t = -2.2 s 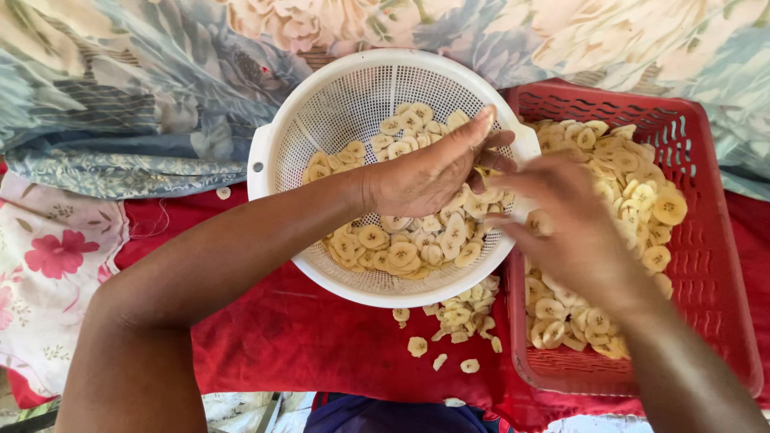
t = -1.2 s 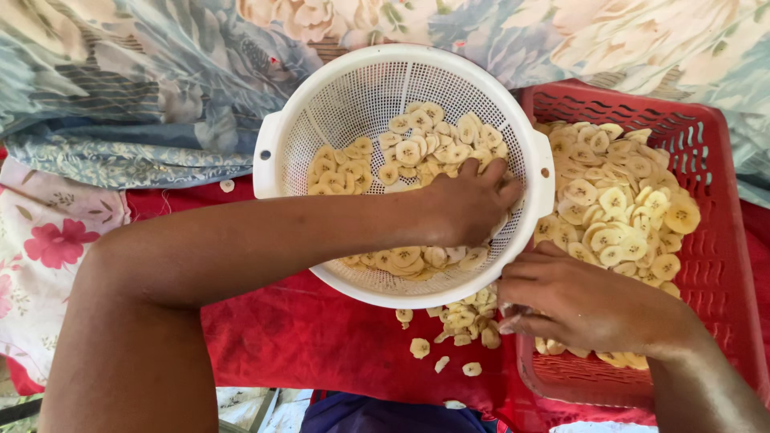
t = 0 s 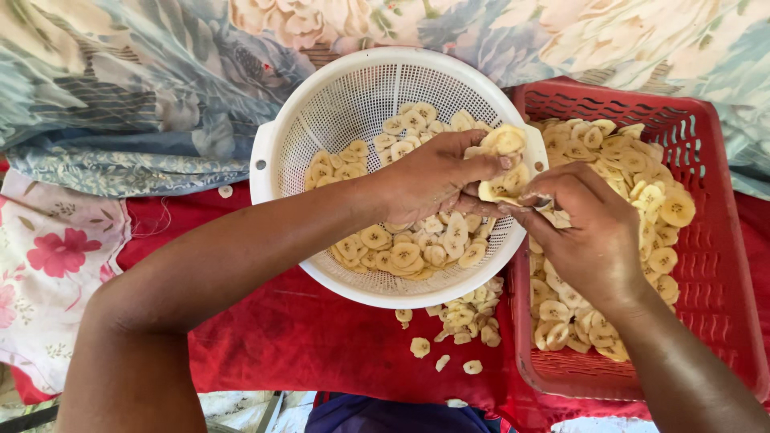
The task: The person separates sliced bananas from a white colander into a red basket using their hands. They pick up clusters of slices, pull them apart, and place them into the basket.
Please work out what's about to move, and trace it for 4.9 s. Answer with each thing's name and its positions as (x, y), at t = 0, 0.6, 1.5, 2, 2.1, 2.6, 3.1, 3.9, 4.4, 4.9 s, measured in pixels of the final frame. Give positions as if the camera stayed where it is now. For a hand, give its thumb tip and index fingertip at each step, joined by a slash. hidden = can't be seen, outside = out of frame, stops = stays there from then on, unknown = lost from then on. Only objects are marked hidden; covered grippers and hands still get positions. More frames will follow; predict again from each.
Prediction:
clump of banana slices: (502, 165) (503, 164) (506, 169) (505, 159) (503, 158) (502, 154) (503, 162) (509, 181) (504, 167) (498, 168)
banana slice: hidden hidden hidden (546, 182) (544, 184) (605, 242) hidden hidden hidden hidden
left hand: (503, 163)/(516, 152) (502, 157)/(520, 154) (509, 160)/(524, 158) (506, 167)/(519, 154) (505, 180)/(520, 150) (500, 172)/(511, 137) (511, 154)/(526, 156) (513, 166)/(535, 167) (504, 152)/(526, 153) (508, 184)/(519, 161)
right hand: (512, 207)/(527, 195) (608, 223)/(603, 211) (525, 201)/(543, 172) (576, 189)/(585, 181) (562, 189)/(574, 180) (629, 241)/(628, 229) (586, 180)/(583, 167) (532, 189)/(546, 164) (550, 251)/(530, 238) (558, 203)/(555, 182)

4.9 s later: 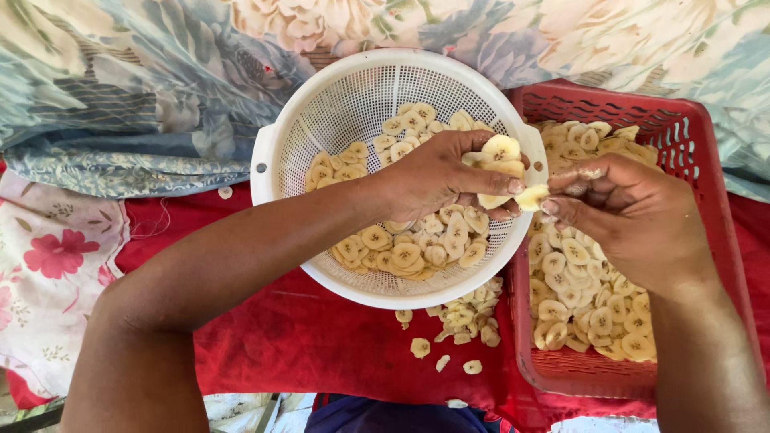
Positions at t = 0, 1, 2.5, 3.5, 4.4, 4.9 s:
clump of banana slices: (499, 168) (495, 168) (507, 180) (485, 156) (488, 166) (483, 161)
small banana slice: (532, 197) (583, 205) hidden hidden hidden hidden
small banana slice: hidden hidden (530, 184) (544, 191) (549, 186) (554, 188)
left hand: (509, 184)/(519, 162) (503, 181)/(521, 159) (494, 201)/(525, 171) (500, 170)/(510, 140) (503, 169)/(519, 146) (501, 165)/(513, 142)
right hand: (558, 202)/(554, 182) (611, 211)/(608, 210) (544, 193)/(537, 178) (574, 188)/(547, 181) (537, 191)/(543, 175) (536, 188)/(546, 168)

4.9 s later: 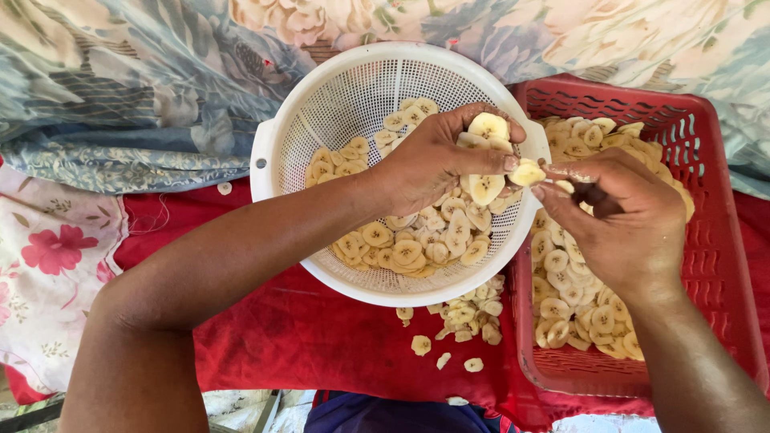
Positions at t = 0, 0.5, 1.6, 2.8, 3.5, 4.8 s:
clump of banana slices: (488, 158) (485, 153) (495, 161) (509, 172) (500, 156) (518, 172)
small banana slice: (561, 186) (534, 206) hidden hidden hidden hidden
left hand: (507, 162)/(519, 139) (504, 154)/(518, 132) (482, 187)/(516, 127) (497, 168)/(533, 152) (491, 130)/(526, 128) (509, 138)/(546, 156)
right hand: (542, 186)/(553, 166) (550, 211)/(554, 192) (587, 244)/(575, 225) (556, 215)/(568, 181) (532, 304)/(516, 289) (608, 220)/(608, 199)

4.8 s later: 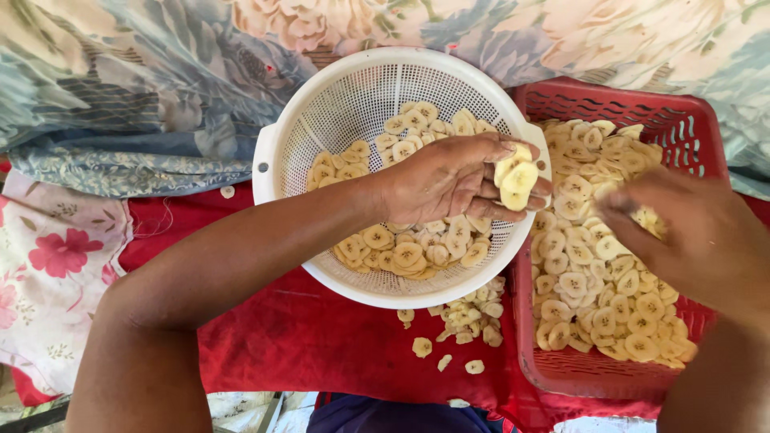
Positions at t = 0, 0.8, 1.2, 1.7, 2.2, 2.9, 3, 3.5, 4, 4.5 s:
left hand: (505, 142)/(542, 159) (502, 164)/(549, 160) (505, 166)/(539, 161) (510, 170)/(536, 157) (509, 195)/(537, 167) (509, 194)/(528, 168) (508, 193)/(528, 166) (501, 161)/(530, 160) (510, 166)/(529, 160) (499, 147)/(525, 157)
right hand: (605, 222)/(605, 201) (614, 241)/(608, 225) (523, 233)/(534, 192) (616, 249)/(620, 237) (532, 218)/(542, 182) (537, 206)/(541, 181) (567, 191)/(572, 174) (580, 213)/(589, 189) (541, 189)/(543, 172) (630, 235)/(627, 223)

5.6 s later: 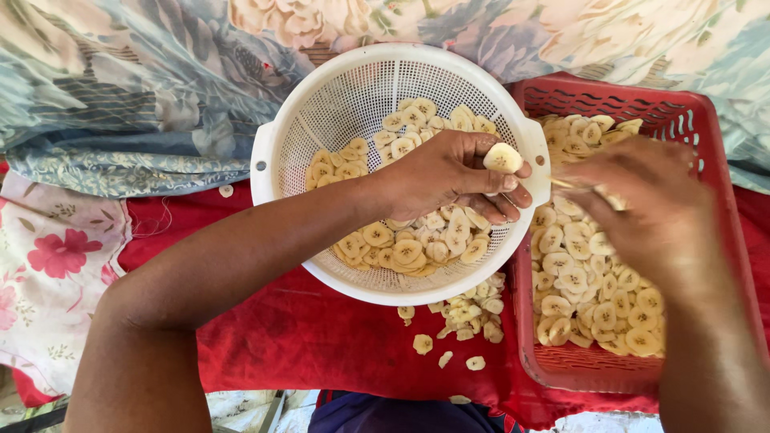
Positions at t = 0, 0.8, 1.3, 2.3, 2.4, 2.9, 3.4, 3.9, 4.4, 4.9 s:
clump of banana slices: (503, 160) (503, 195) hidden hidden hidden hidden hidden hidden hidden hidden
large clump of banana slices: hidden hidden hidden hidden (400, 244) (400, 244) (416, 226) (476, 186) (496, 176) (497, 168)
left hand: (510, 177)/(526, 171) (504, 165)/(540, 174) (433, 180)/(415, 188) (371, 265)/(377, 195) (367, 256)/(353, 170) (378, 260)/(394, 192) (422, 248)/(427, 191) (483, 157)/(501, 159) (515, 156)/(517, 151) (507, 147)/(521, 155)
right hand: (578, 198)/(572, 175) (573, 210)/(577, 188) (605, 264)/(594, 230) (576, 269)/(571, 229) (577, 268)/(571, 230) (574, 268)/(569, 230) (568, 269)/(560, 231) (551, 225)/(548, 189) (536, 154)/(531, 136) (552, 150)/(564, 133)

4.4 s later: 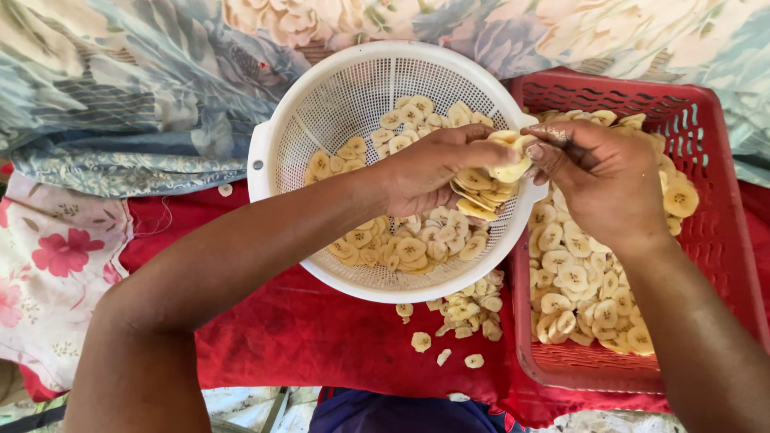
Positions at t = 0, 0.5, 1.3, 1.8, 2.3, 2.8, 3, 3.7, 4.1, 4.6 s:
large banana slice: hidden hidden hidden (521, 151) (519, 149) (514, 159) (513, 160) (571, 142) hidden hidden
left hand: (511, 154)/(516, 149) (503, 145)/(519, 153) (508, 150)/(519, 149) (500, 129)/(524, 139) (497, 126)/(523, 139) (507, 135)/(520, 159) (507, 138)/(520, 160) (505, 133)/(526, 149) (503, 123)/(525, 157) (502, 136)/(523, 154)
right hand: (534, 153)/(529, 134) (549, 148)/(561, 131) (538, 168)/(547, 142) (648, 219)/(655, 216) (641, 215)/(652, 203) (520, 192)/(526, 157) (508, 196)/(531, 158) (589, 162)/(592, 150) (548, 192)/(566, 167) (535, 167)/(536, 152)

